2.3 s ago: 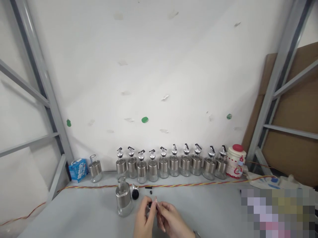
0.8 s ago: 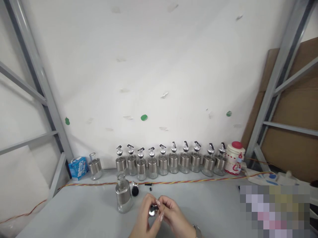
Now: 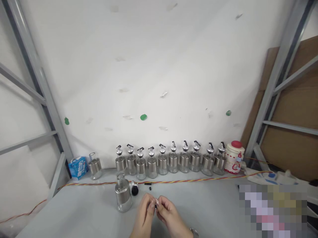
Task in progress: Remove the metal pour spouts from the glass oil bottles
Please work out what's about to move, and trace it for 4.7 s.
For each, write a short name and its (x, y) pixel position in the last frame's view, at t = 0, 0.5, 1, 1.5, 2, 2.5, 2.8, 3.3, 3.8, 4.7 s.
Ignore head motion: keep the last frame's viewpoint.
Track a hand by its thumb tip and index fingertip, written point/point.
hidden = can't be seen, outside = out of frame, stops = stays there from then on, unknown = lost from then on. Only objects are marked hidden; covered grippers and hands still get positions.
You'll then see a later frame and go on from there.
metal pour spout with black stopper: (154, 209) (153, 210) (154, 201) (154, 201) (153, 201) (151, 207) (151, 208) (151, 209) stops
black spout lever: hidden hidden (159, 193) (158, 194) (156, 196) (155, 205) (155, 206) (155, 207) (154, 207) hidden
left hand: (154, 202)/(158, 209) (151, 200)/(152, 197) (156, 200)/(155, 198) (157, 202)/(156, 191) (157, 203)/(157, 197) (156, 205)/(155, 202) (155, 208)/(154, 205) (156, 209)/(154, 206) (155, 208)/(155, 208) (152, 194)/(151, 194)
right hand: (158, 200)/(160, 210) (158, 199)/(160, 209) (162, 195)/(161, 196) (160, 196)/(160, 202) (160, 197)/(159, 200) (158, 202)/(161, 209) (159, 203)/(160, 211) (158, 204)/(160, 210) (157, 203)/(157, 211) (157, 199)/(158, 209)

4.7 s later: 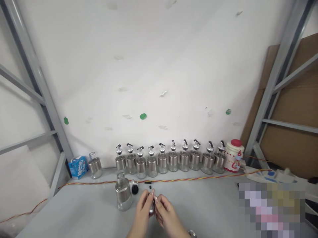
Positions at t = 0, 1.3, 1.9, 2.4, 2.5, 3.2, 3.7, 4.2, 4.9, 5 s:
metal pour spout with black stopper: (152, 209) (153, 211) (153, 206) (150, 203) (152, 203) (155, 205) (155, 208) (156, 207) (153, 208) (153, 208)
black spout lever: hidden (158, 205) (160, 200) (160, 196) (161, 192) (161, 202) (159, 204) stops
left hand: (153, 193)/(151, 193) (160, 213)/(161, 206) (161, 197)/(157, 205) (157, 193)/(153, 200) (159, 196)/(154, 201) (163, 203)/(158, 206) (163, 205)/(159, 210) (160, 208)/(161, 211) (159, 204)/(159, 213) (159, 205)/(158, 213)
right hand: (157, 197)/(158, 207) (158, 196)/(160, 205) (160, 191)/(163, 200) (162, 190)/(165, 200) (164, 187)/(166, 196) (165, 193)/(168, 202) (163, 196)/(168, 204) (162, 196)/(165, 206) stops

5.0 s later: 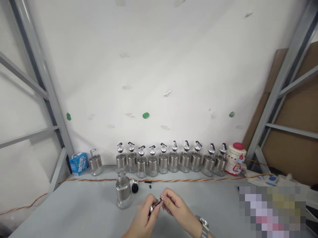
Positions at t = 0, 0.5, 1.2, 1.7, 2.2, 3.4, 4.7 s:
metal pour spout with black stopper: (153, 208) (155, 209) (154, 209) (155, 211) (151, 212) (148, 201) (139, 202)
black spout lever: (158, 203) (160, 205) (158, 206) (159, 202) (156, 207) (152, 196) hidden
left hand: (160, 204)/(159, 213) (161, 208)/(159, 212) (160, 207)/(158, 214) (157, 196)/(158, 203) (157, 195)/(150, 220) (159, 199)/(150, 201) (148, 191)/(141, 204)
right hand: (163, 195)/(165, 205) (163, 198)/(166, 207) (164, 196)/(163, 193) (162, 194)/(159, 192) (160, 205)/(160, 206) (162, 192)/(161, 205) (164, 190)/(161, 211)

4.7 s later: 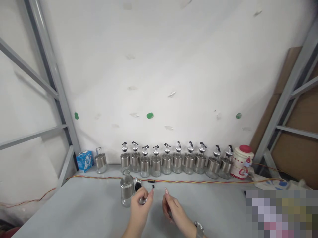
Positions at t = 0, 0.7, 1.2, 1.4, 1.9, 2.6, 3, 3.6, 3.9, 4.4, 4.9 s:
metal pour spout with black stopper: (143, 200) (160, 205) (161, 189) (163, 190) (170, 176) (158, 188) (157, 186) (156, 175) (160, 180) (159, 183) (159, 183)
glass oil bottle with steel sleeve: (127, 190) (127, 190) (130, 188) (143, 195) (160, 202) (160, 203) (159, 202) (155, 194) (157, 199) (157, 201) (157, 202)
black spout lever: hidden hidden hidden hidden hidden hidden hidden (157, 170) (159, 175) (161, 177) (160, 177)
left hand: (152, 191)/(144, 203) (161, 209)/(161, 188) (135, 176)/(131, 171) (146, 185)/(144, 175) (167, 207)/(162, 188) (166, 206)/(163, 191) (166, 206)/(162, 189) (158, 198)/(151, 179) (159, 202)/(155, 183) (160, 205)/(157, 185) (158, 205)/(158, 184)
right hand: (167, 190)/(164, 210) (161, 196)/(166, 205) (166, 189)/(166, 195) (168, 187)/(167, 192) (174, 168)/(172, 170) (155, 177)/(154, 182) (155, 178)/(154, 185) (164, 180)/(160, 171) (158, 190)/(160, 172) (157, 186)/(155, 184) (158, 193)/(160, 178)

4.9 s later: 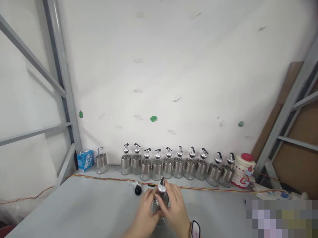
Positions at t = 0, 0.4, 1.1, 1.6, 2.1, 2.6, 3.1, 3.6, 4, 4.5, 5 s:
metal pour spout with black stopper: (161, 187) (161, 187) (163, 192) (163, 190) (161, 194) (160, 195) (160, 195) (164, 194) (161, 194) (113, 176) (104, 156)
glass oil bottle with steel sleeve: (159, 206) (159, 207) (160, 213) (161, 212) (156, 219) (157, 213) (159, 215) (162, 217) (160, 216) (115, 194) (110, 166)
black spout lever: (162, 181) (160, 181) (163, 187) (164, 183) (160, 189) (159, 191) (159, 188) (163, 187) (162, 188) (112, 170) (102, 151)
left hand: (159, 210)/(160, 188) (160, 219)/(157, 184) (159, 224)/(158, 184) (155, 215)/(157, 183) (165, 198)/(169, 186) (162, 198)/(166, 191) (167, 209)/(160, 181) (166, 191)/(166, 184) (164, 200)/(159, 183) (125, 196)/(110, 179) (118, 169)/(109, 164)
right hand: (160, 198)/(163, 182) (162, 194)/(156, 186) (161, 196)/(156, 190) (161, 202)/(159, 189) (150, 208)/(155, 190) (153, 205)/(152, 192) (164, 215)/(158, 190) (161, 203)/(154, 182) (159, 207)/(155, 181) (175, 191)/(168, 186) (173, 192)/(168, 193)

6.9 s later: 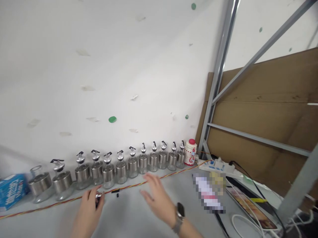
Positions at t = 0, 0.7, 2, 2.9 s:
metal pour spout with black stopper: (98, 198) (98, 198) (98, 207) (123, 200)
left hand: (103, 194)/(101, 187) (99, 198)/(98, 198) (90, 210)/(100, 194) (116, 193)/(121, 194)
right hand: (144, 191)/(143, 177) (125, 224)/(120, 210) (100, 213)/(98, 204) (131, 198)/(128, 201)

